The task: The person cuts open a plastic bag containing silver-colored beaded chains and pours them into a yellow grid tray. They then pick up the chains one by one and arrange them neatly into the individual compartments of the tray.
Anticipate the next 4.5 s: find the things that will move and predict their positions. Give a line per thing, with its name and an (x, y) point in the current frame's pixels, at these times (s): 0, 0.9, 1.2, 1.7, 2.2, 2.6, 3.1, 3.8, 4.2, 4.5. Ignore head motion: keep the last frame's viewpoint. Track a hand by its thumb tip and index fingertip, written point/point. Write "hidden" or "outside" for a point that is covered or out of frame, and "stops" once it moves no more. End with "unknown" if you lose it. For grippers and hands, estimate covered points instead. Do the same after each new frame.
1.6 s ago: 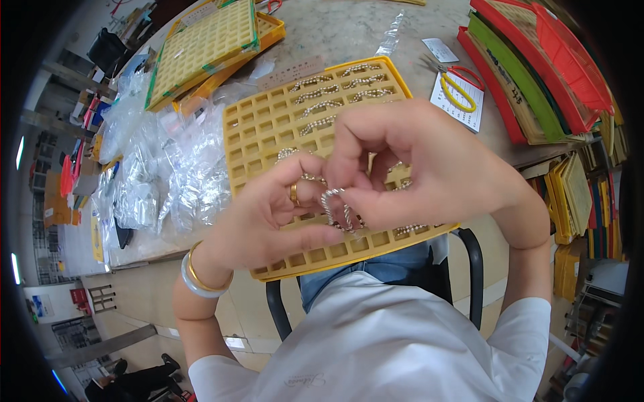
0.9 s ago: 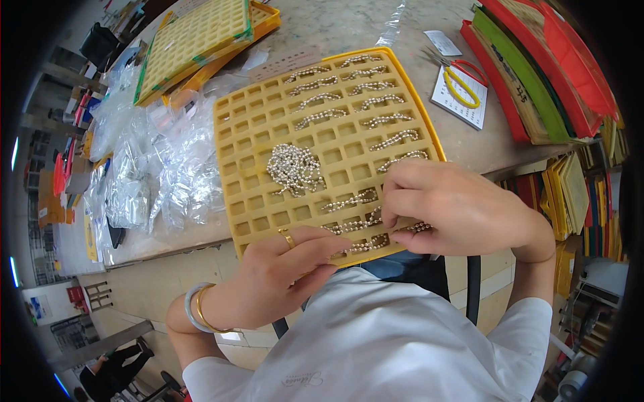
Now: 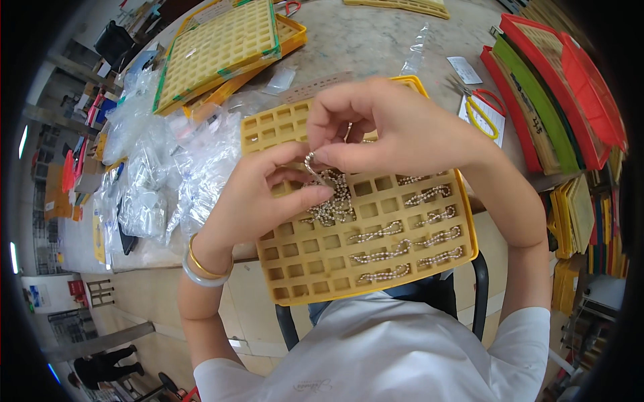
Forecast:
silver beaded chain: (317, 166) (349, 152) (329, 154) (285, 105) (281, 110) stops
silver beaded chain: hidden hidden hidden hidden hidden (312, 183) (297, 138) (267, 98) (279, 112) (289, 127)
left hand: (326, 186)/(329, 164) (361, 195)/(361, 174) (306, 180)/(305, 168) (273, 112)/(275, 103) (263, 120)/(267, 108) (277, 138)/(286, 126) (275, 127)/(282, 119) (267, 110)/(278, 111) (273, 129)/(277, 116) (269, 131)/(271, 117)
right hand: (326, 158)/(327, 152) (348, 155)/(345, 155) (356, 150)/(351, 144) (311, 100)/(309, 95) (321, 124)/(317, 118) (322, 180)/(324, 172) (277, 114)/(283, 107) (261, 85)/(262, 85) (292, 95)/(291, 91) (314, 122)/(311, 115)

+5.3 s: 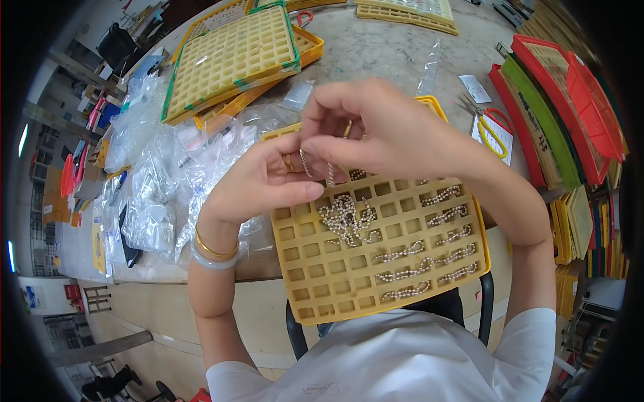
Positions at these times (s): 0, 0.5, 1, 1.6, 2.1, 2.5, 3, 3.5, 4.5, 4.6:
silver beaded chain: (317, 168) (309, 156) (318, 166) stops
silver beaded chain: hidden hidden (341, 209) (328, 178) (306, 173) (329, 187) (319, 184) stops
silver beaded chain: hidden hidden hidden hidden hidden hidden hidden (342, 220) (325, 238) (326, 243)
left hand: (321, 186)/(336, 155) (296, 163)/(300, 149) (303, 165)/(306, 154) (314, 199)/(321, 182) (301, 181)/(307, 168) (311, 192)/(312, 181) (298, 191)/(291, 182) (295, 189)/(289, 177) (298, 247)/(308, 232) (303, 253)/(309, 241)
right hand: (318, 150)/(324, 145) (335, 152)/(332, 144) (348, 211)/(344, 199) (305, 118)/(309, 113) (313, 175)/(314, 163) (353, 188)/(349, 177) (348, 181)/(348, 172) (359, 223)/(356, 209) (355, 238)/(349, 227) (356, 241)/(350, 232)

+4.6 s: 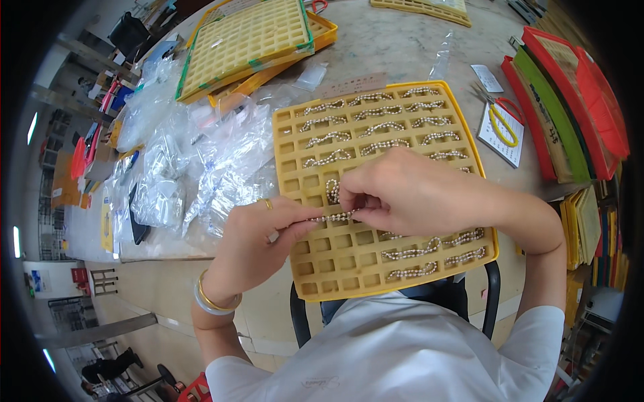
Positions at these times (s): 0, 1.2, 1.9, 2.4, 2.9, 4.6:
silver beaded chain: (333, 217) (346, 241) stops
silver beaded chain: hidden (349, 196) (321, 180) (316, 226) (341, 265) (343, 267)
silver beaded chain: hidden hidden (334, 192) (334, 192) (334, 192) (349, 289)
left hand: (309, 227)/(316, 215) (318, 236)/(324, 221) (321, 209)/(322, 188) (311, 239)/(311, 222) (326, 276)/(328, 265) (330, 296)/(335, 284)
right hand: (363, 216)/(358, 207) (358, 198)/(357, 185) (346, 171)/(348, 162) (340, 231)/(342, 214) (378, 265)/(377, 254) (372, 294)/(378, 284)

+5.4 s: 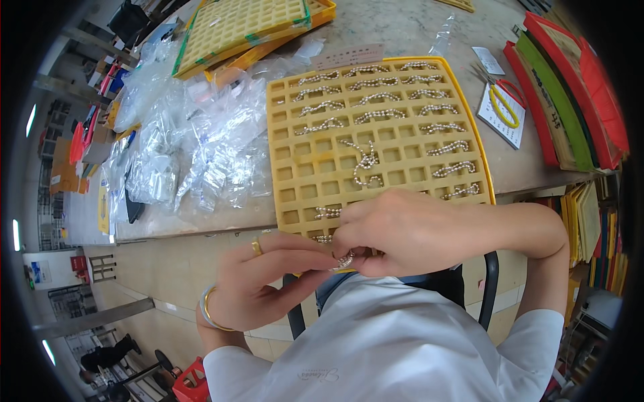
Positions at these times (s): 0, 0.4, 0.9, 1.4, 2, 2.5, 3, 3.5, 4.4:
silver beaded chain: (366, 159) (366, 159) (367, 166) (320, 147) (330, 187) stops
silver beaded chain: (364, 178) (364, 178) (364, 178) (364, 178) (364, 173) (363, 170) (308, 120) (320, 142) outside
left hand: (322, 269)/(326, 257) (312, 268)/(317, 256) (313, 265)/(314, 255) (345, 167)/(339, 127) (310, 199)/(313, 183) (298, 179)/(305, 167) (329, 142)/(327, 101) (297, 152)/(306, 130) (270, 169)/(262, 174)
right hand: (358, 266)/(358, 255) (377, 259)/(381, 247) (372, 170)/(370, 156) (330, 138)/(337, 121) (360, 190)/(357, 178) (371, 160)/(363, 150) (333, 123)/(333, 111) (342, 138)/(339, 130) (462, 133)/(469, 132)

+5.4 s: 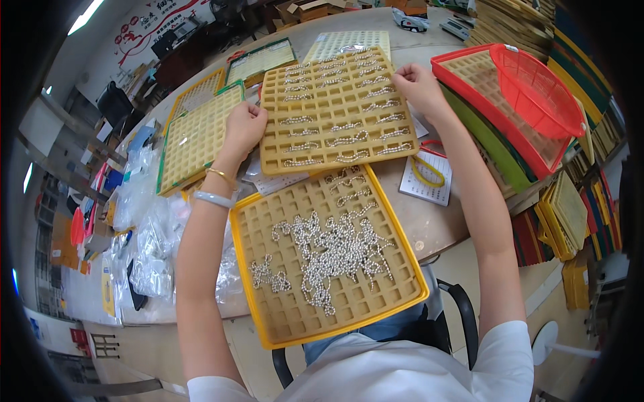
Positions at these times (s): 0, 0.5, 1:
left hand: (264, 110)/(260, 116) (282, 111)/(274, 114) (287, 126)/(283, 124)
right hand: (391, 76)/(395, 76) (389, 88)/(392, 89) (347, 124)/(344, 120)

